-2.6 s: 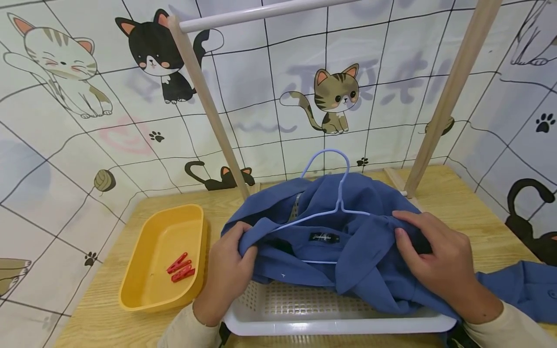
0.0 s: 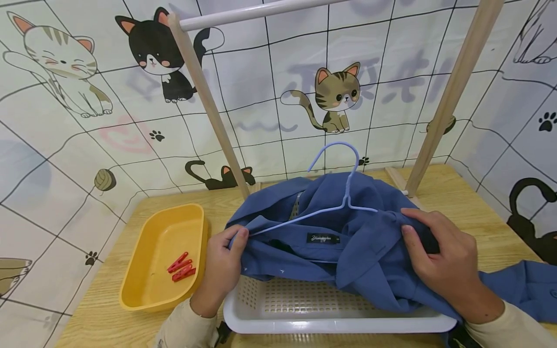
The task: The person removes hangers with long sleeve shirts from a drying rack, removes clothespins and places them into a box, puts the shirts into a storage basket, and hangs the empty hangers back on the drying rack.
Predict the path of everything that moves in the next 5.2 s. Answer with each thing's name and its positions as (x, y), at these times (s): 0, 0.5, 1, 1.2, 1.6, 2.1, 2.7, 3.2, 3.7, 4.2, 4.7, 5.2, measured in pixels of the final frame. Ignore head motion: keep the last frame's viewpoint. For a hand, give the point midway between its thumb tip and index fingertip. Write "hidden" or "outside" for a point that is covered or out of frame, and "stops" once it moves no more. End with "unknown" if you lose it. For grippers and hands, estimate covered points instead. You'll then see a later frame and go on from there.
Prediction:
left hand: (253, 234) (242, 239) (240, 236) (244, 230) (248, 215) (242, 211) (247, 215) (244, 222) (244, 224) (246, 224) stops

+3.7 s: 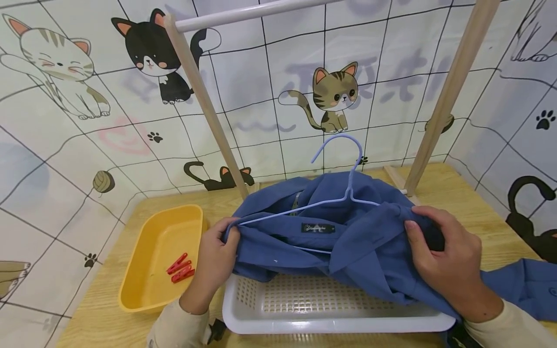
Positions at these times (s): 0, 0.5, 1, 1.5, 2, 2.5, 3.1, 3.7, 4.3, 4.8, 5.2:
light blue wire hanger: (349, 201) (348, 202) (350, 201) (350, 202) (350, 202) (351, 202) (367, 190) (363, 189) (360, 195) (355, 202) (354, 202)
left hand: (243, 224) (245, 225) (245, 225) (248, 227) (243, 228) (244, 228) (246, 229) (255, 232) (260, 233) (264, 232) (254, 226)

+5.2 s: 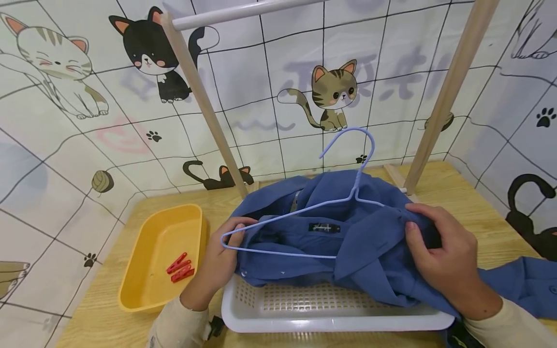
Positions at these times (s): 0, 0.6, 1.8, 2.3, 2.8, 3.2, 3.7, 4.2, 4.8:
light blue wire hanger: (353, 201) (351, 204) (342, 202) (339, 204) (335, 203) (333, 201) (329, 199) (322, 198) (309, 195)
left hand: (254, 225) (236, 224) (248, 241) (248, 243) (243, 242) (242, 239) (236, 238) (230, 234) (218, 228)
right hand: (412, 214) (410, 215) (406, 216) (406, 220) (404, 220) (407, 222) stops

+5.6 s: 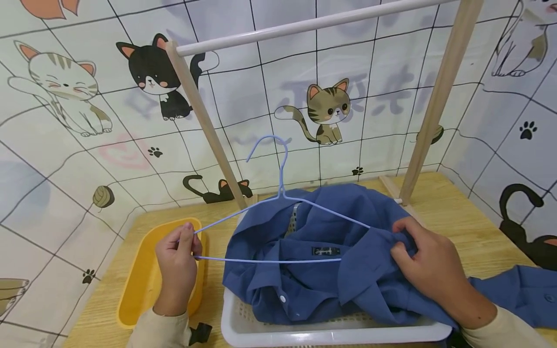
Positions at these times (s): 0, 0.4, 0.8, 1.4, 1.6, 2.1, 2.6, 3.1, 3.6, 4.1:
light blue wire hanger: (282, 200) (271, 202) (259, 200) (257, 196) (257, 192) (285, 203) (299, 201) (321, 181) (340, 160) (350, 150)
left hand: (196, 235) (184, 237) (170, 235) (169, 233) (171, 233) (189, 240) (208, 240) (225, 217) (258, 221) (262, 218)
right hand: (400, 236) (401, 242) (401, 244) (392, 239) (386, 238) (395, 235) (409, 234) (435, 226) (446, 216) (453, 212)

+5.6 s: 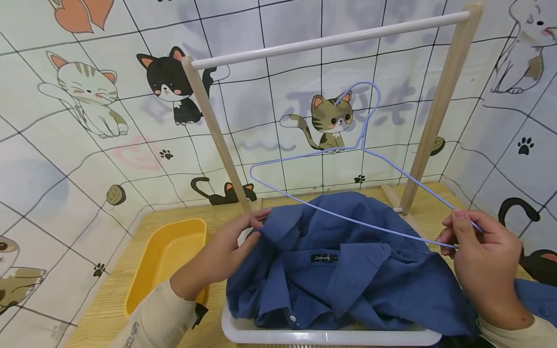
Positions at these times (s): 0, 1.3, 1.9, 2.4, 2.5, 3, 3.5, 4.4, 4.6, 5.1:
left hand: (266, 233) (286, 243) (277, 216) (274, 219) (273, 219) (270, 216) (277, 224) (278, 252) (276, 259) (280, 261)

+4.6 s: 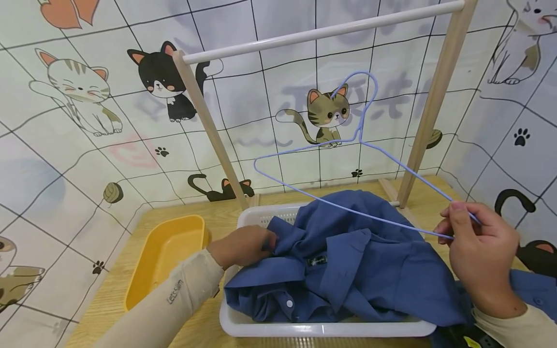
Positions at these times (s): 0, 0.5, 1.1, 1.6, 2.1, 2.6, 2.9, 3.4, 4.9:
light blue wire hanger: (358, 144) (361, 142) (372, 133) (386, 123) (378, 129) (371, 134) (374, 133) (382, 127) (379, 130)
left hand: (273, 254) (277, 257) (279, 242) (321, 215) (352, 211) (345, 209) (340, 209) (340, 209) (310, 240)
right hand: (453, 207) (454, 207) (467, 204) (477, 200) (468, 202) (459, 204) (462, 203) (470, 202) (469, 202)

